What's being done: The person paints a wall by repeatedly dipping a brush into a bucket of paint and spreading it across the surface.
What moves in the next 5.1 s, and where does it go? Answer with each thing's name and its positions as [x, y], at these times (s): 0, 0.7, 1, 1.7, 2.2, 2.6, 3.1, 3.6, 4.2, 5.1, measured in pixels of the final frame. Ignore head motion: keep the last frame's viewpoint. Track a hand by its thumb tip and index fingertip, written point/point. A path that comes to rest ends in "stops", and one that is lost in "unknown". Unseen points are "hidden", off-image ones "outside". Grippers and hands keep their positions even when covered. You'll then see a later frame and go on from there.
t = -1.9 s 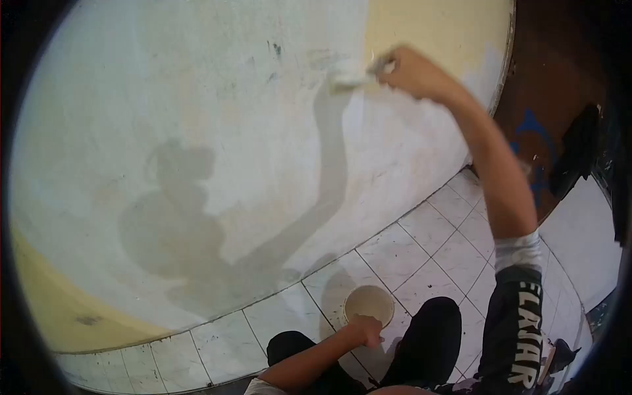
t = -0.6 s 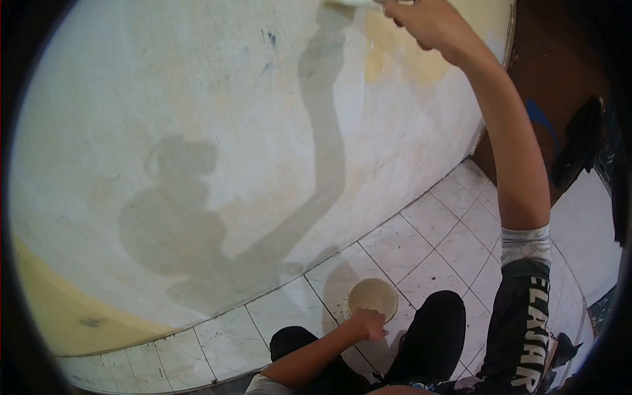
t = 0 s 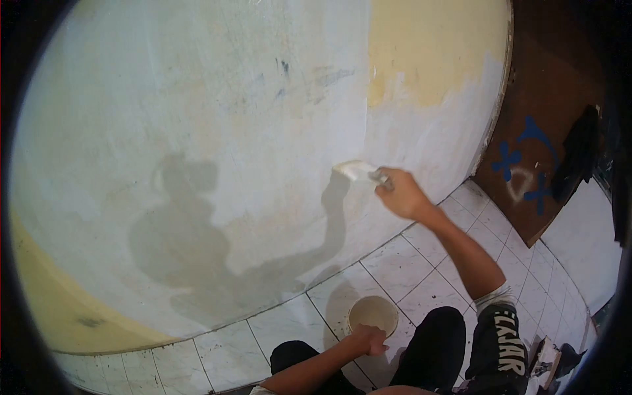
white paintbrush: [364, 174] [378, 60] [394, 67] [376, 109] [388, 17] [392, 178] [390, 167] [387, 155] hidden hidden
right hand: [380, 181]/[377, 168] [389, 80]/[390, 66] [415, 82]/[409, 71] [397, 120]/[393, 108] [399, 30]/[401, 19] [403, 182]/[402, 177] [418, 17]/[418, 23] [400, 169]/[399, 159] outside/[434, 2] outside

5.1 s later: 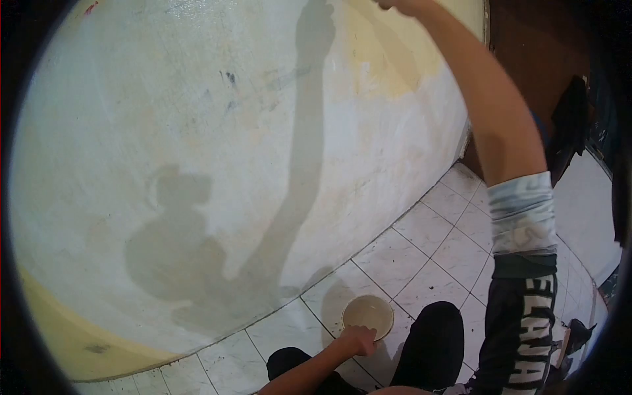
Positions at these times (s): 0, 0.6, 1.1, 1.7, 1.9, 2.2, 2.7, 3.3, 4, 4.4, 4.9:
white paintbrush: hidden [364, 186] [367, 319] [361, 319] [362, 321] [360, 319] [369, 310] [389, 305] [391, 287] [389, 294] [401, 214]
left hand: [376, 345]/[368, 339] [381, 360]/[372, 352] [380, 375]/[377, 366] [376, 373]/[374, 363] [376, 372]/[374, 363] [375, 372]/[374, 362] [384, 374]/[380, 364] [411, 358]/[403, 351] [445, 326]/[433, 323] [440, 311]/[428, 309] [436, 311]/[428, 306]
right hand: outside [380, 196]/[376, 185] [381, 317]/[373, 315] [373, 321]/[368, 320] [372, 319]/[368, 319] [371, 319]/[368, 319] [381, 307]/[379, 305] [401, 301]/[406, 306] [399, 281]/[402, 288] [398, 291]/[397, 293] [420, 221]/[413, 220]

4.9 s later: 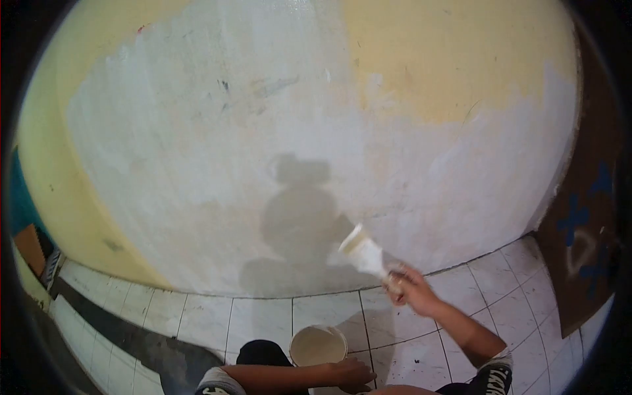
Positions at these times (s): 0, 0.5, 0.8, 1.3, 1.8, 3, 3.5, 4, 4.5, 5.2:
white paintbrush: [371, 260] outside outside outside outside [326, 11] [363, 189] [370, 178] [377, 167] [382, 109]
left hand: [366, 389]/[365, 378] [342, 379]/[341, 370] [341, 378]/[342, 369] [342, 378]/[343, 367] [339, 378]/[339, 369] [336, 379]/[335, 369] [340, 379]/[339, 369] [339, 377]/[337, 367] [341, 383]/[340, 373] [342, 374]/[338, 365]
right hand: [391, 279]/[384, 275] outside outside outside outside [315, 21]/[326, 10] [373, 190]/[376, 180] outside [389, 177]/[392, 169] outside

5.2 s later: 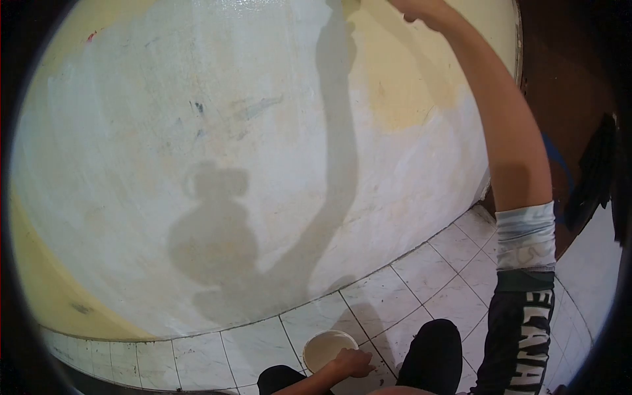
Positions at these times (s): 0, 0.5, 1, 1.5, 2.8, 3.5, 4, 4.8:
white paintbrush: [379, 133] [385, 91] [366, 88] [353, 245] [326, 355] [320, 355] [321, 359] [341, 340]
left hand: [374, 367]/[364, 361] [376, 371]/[367, 364] [376, 371]/[368, 363] [378, 394]/[371, 386] outside/[358, 390] outside/[357, 392] outside/[361, 391] [382, 393]/[377, 385]
right hand: outside [399, 97]/[398, 83] [376, 114]/[378, 95] [367, 254]/[364, 243] [336, 358]/[336, 357] [332, 357]/[331, 356] [334, 359]/[333, 358] [352, 336]/[351, 337]

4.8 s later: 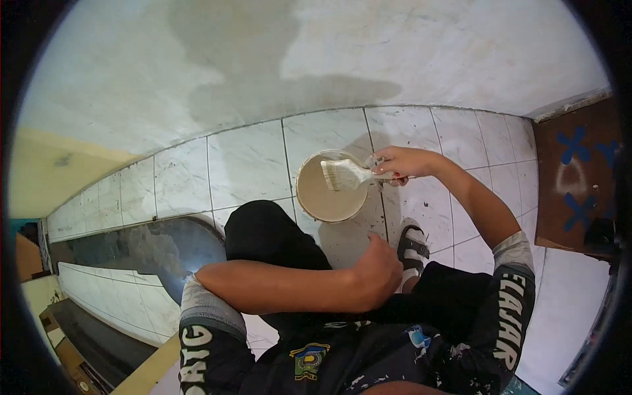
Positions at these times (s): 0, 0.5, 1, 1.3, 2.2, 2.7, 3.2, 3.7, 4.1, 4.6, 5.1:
white paintbrush: [358, 175] [386, 170] [539, 45] hidden hidden hidden hidden hidden hidden hidden hidden
left hand: [386, 282]/[384, 266] [404, 287]/[397, 270] [448, 260]/[432, 241] [420, 247]/[404, 236] [407, 253]/[397, 237] [407, 251]/[396, 235] [407, 250]/[399, 233] [405, 248]/[394, 232] stops
right hand: [375, 174]/[372, 175] [410, 172]/[403, 178] [559, 87]/[543, 70] unknown

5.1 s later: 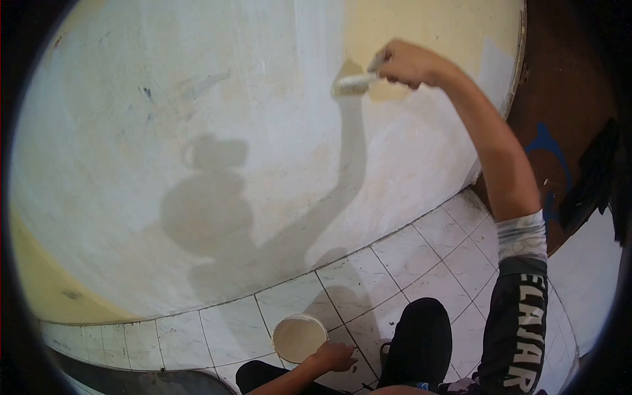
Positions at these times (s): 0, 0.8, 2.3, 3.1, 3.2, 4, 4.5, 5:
white paintbrush: [365, 79] [362, 154] [358, 83] [331, 157] [329, 103] [323, 121] [343, 6] [383, 57]
right hand: [384, 73]/[381, 76] [376, 171]/[374, 160] [377, 94]/[375, 80] [349, 160]/[349, 149] [346, 113]/[347, 98] [343, 130]/[343, 119] [356, 22]/[360, 12] [400, 72]/[400, 66]

